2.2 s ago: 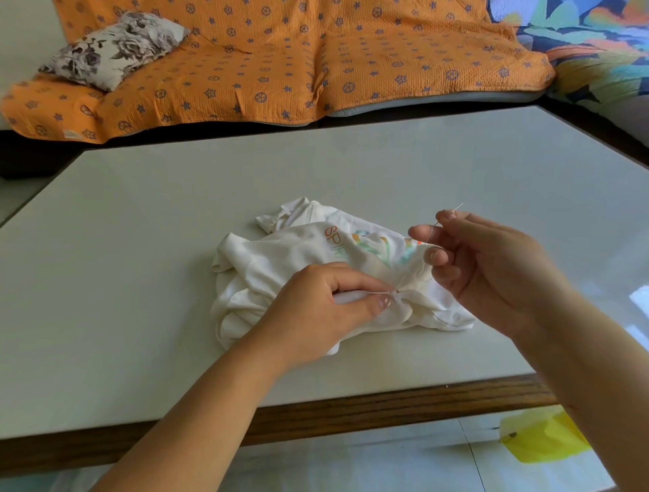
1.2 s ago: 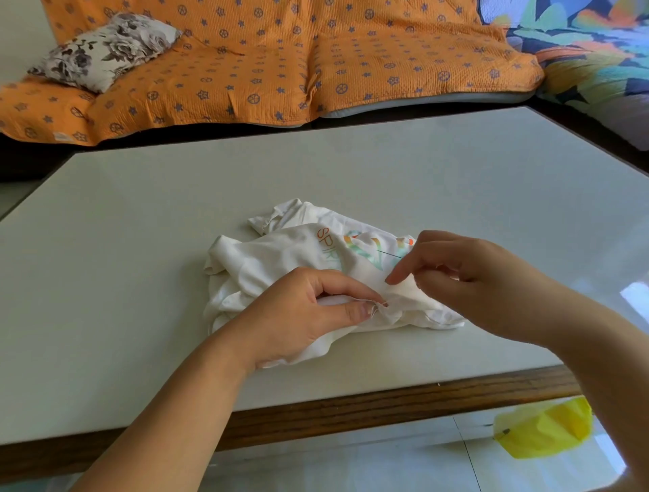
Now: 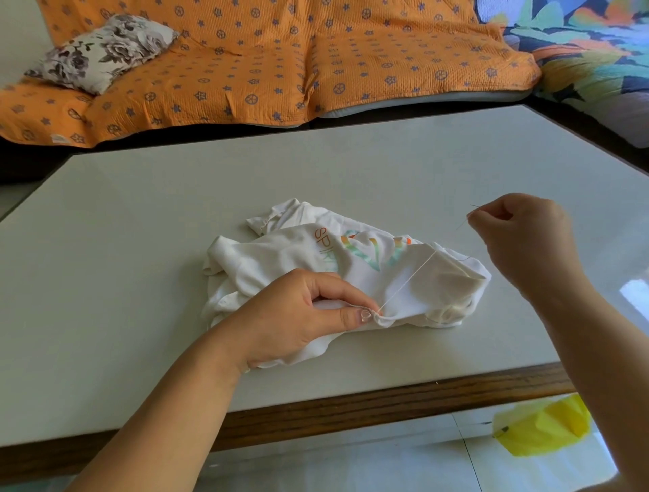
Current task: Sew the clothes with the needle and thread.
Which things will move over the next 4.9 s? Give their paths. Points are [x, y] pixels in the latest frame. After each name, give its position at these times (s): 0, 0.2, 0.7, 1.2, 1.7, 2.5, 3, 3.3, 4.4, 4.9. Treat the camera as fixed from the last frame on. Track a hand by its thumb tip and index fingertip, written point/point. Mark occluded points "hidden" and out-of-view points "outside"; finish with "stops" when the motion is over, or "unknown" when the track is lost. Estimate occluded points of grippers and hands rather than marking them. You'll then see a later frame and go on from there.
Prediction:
sewing needle with white thread: [477, 208] [482, 211] [451, 192] [379, 286] [369, 292] [367, 300] [361, 297] [358, 293] [449, 203] [432, 199]
left hand: [371, 317]/[383, 308] [369, 318]/[380, 311] [367, 313]/[378, 304] [367, 305]/[377, 299] [352, 295]/[362, 293] [355, 294]/[364, 292] [362, 298]/[364, 295] [364, 294]/[358, 291] [367, 293]/[374, 286] [366, 318]/[376, 312]
right hand: [485, 218]/[483, 231] [492, 221]/[492, 234] [461, 219]/[426, 209] [387, 289]/[380, 294] [392, 298]/[375, 298] [390, 303]/[376, 304] [376, 302]/[368, 305] [375, 296]/[365, 288] [436, 211]/[439, 210] [449, 197]/[444, 199]

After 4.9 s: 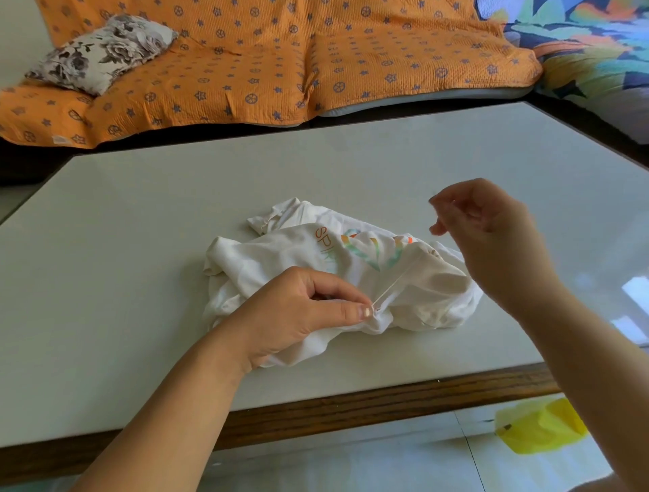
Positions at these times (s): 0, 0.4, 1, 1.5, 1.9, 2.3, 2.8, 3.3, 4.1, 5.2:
sewing needle with white thread: [433, 198] [385, 246] [375, 275] [403, 236] [452, 199] [480, 189] [372, 257] [387, 275] [369, 295] [362, 287]
left hand: [367, 317]/[377, 311] [364, 322]/[376, 314] [364, 322]/[375, 314] [364, 325]/[376, 315] [362, 330]/[372, 321] [364, 332]/[372, 327] [370, 313]/[377, 307] [360, 296]/[371, 290] [356, 295]/[363, 291] [365, 296]/[363, 287]
right hand: [450, 195]/[445, 198] [412, 253]/[381, 267] [381, 311]/[377, 313] [400, 270]/[401, 277] [444, 223]/[440, 229] [468, 207]/[465, 213] [380, 300]/[363, 270] [396, 279]/[381, 278] [393, 302]/[372, 303] [376, 296]/[368, 294]

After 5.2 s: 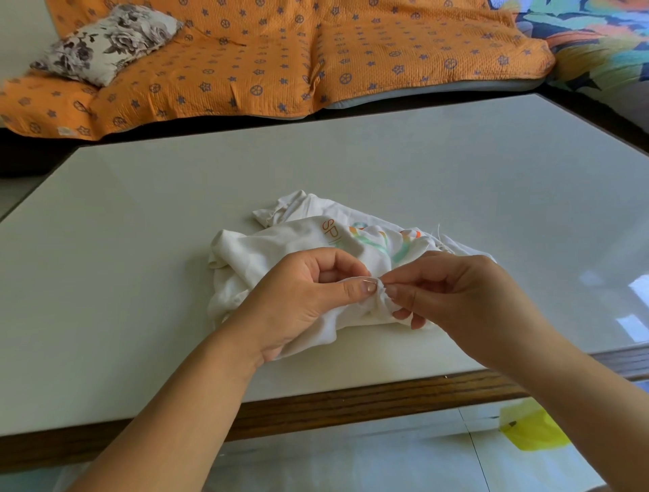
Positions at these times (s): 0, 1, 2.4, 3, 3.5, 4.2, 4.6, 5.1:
sewing needle with white thread: [371, 280] [466, 195] [404, 243] [414, 238] [392, 266] [374, 275] [372, 281] [369, 278]
left hand: [374, 289]/[372, 281] [380, 297]/[386, 291] [375, 311]/[381, 302] [378, 306]/[382, 303] [367, 287]/[374, 280] [361, 279]/[370, 278] [360, 278]/[368, 275] [360, 280]/[364, 273]
right hand: [385, 290]/[377, 288] [461, 199]/[445, 193] [406, 273]/[385, 271] [415, 253]/[407, 266] [392, 291]/[395, 297] [389, 291]/[378, 295] [392, 299]/[368, 292] [393, 299]/[370, 291]

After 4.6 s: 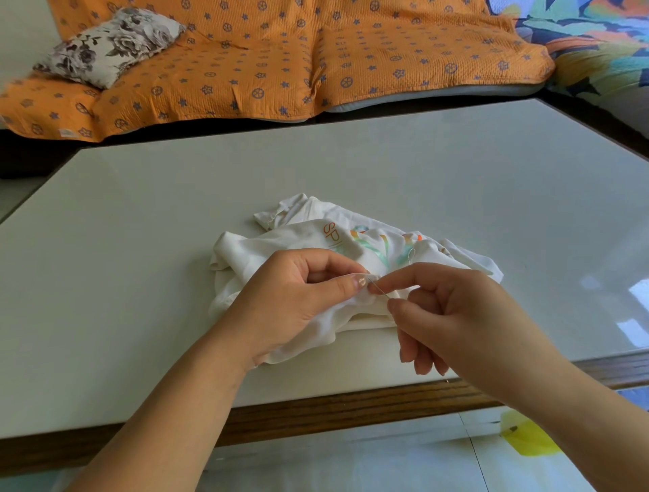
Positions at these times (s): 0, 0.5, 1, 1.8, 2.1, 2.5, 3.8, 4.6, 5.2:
sewing needle with white thread: [374, 285] [371, 282] [376, 269] [428, 223] [487, 180] [406, 238] [437, 223] [438, 223] [403, 270]
left hand: [362, 282]/[370, 278] [362, 284]/[366, 277] [377, 281]/[376, 273] [393, 298]/[401, 291] [394, 314]/[402, 304] [393, 320]/[402, 312] [392, 325]/[399, 318] [389, 323]/[393, 313] [380, 305]/[385, 302]
right hand: [394, 303]/[370, 296] [395, 302]/[372, 295] [387, 284]/[386, 291] [413, 238]/[411, 244] [465, 194]/[467, 191] [428, 246]/[397, 241] [431, 247]/[416, 258] [427, 253]/[425, 265] [397, 306]/[401, 313]

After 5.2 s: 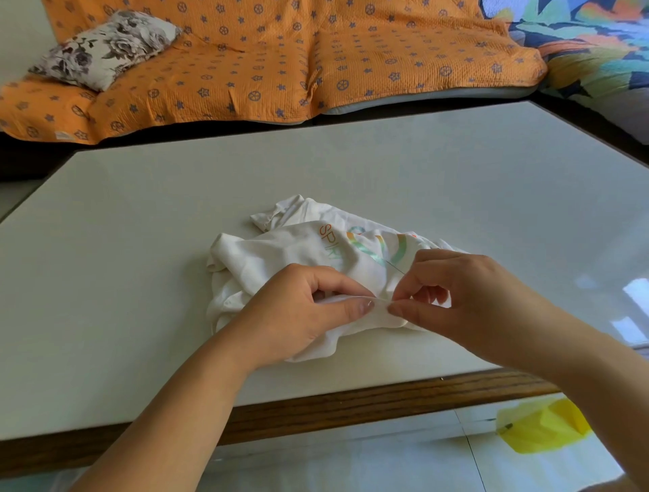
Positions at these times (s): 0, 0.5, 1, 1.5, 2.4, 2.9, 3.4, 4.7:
sewing needle with white thread: [398, 270] [389, 281] [381, 293] [385, 297] [370, 291] [369, 286] [371, 288] [395, 246]
right hand: [391, 305]/[395, 312] [400, 280]/[389, 279] [403, 297]/[387, 299] [405, 300]/[393, 303] [384, 297]/[379, 302] [381, 291]/[372, 291] [378, 285]/[377, 290] [419, 252]/[382, 260]

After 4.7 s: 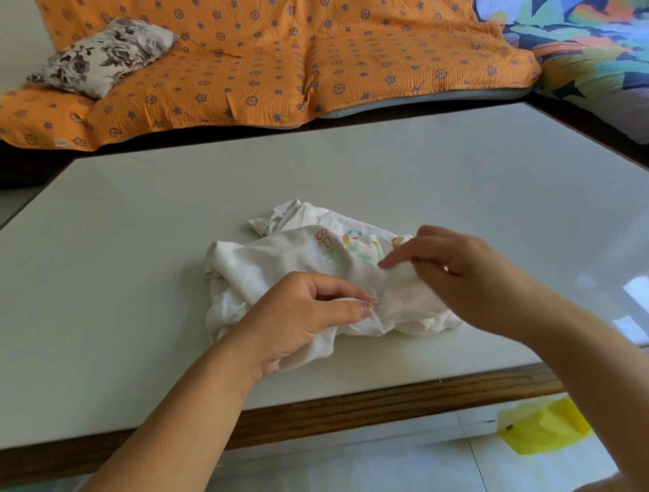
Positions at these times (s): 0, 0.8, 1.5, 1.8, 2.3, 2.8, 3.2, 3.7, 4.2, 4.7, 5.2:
sewing needle with white thread: [390, 250] [468, 200] [469, 183] [374, 271] [381, 266] [374, 290] [364, 289] [367, 290] [367, 275] [392, 241] [486, 164]
left hand: [368, 310]/[377, 302] [368, 312]/[377, 306] [371, 308]/[377, 300] [363, 295]/[370, 286] [354, 287]/[361, 288] [349, 285]/[355, 282] [349, 286]/[356, 283] [361, 295]/[366, 295] [366, 297]/[380, 291] [377, 300]/[379, 296] [371, 318]/[382, 315]
right hand: [415, 255]/[377, 264] [467, 215]/[458, 223] [449, 209]/[428, 212] [370, 307]/[381, 313] [393, 271]/[380, 277] [390, 304]/[378, 304] [390, 306]/[364, 299] [384, 301]/[373, 302] [374, 289]/[362, 281] [395, 246]/[394, 255] [474, 178]/[473, 176]

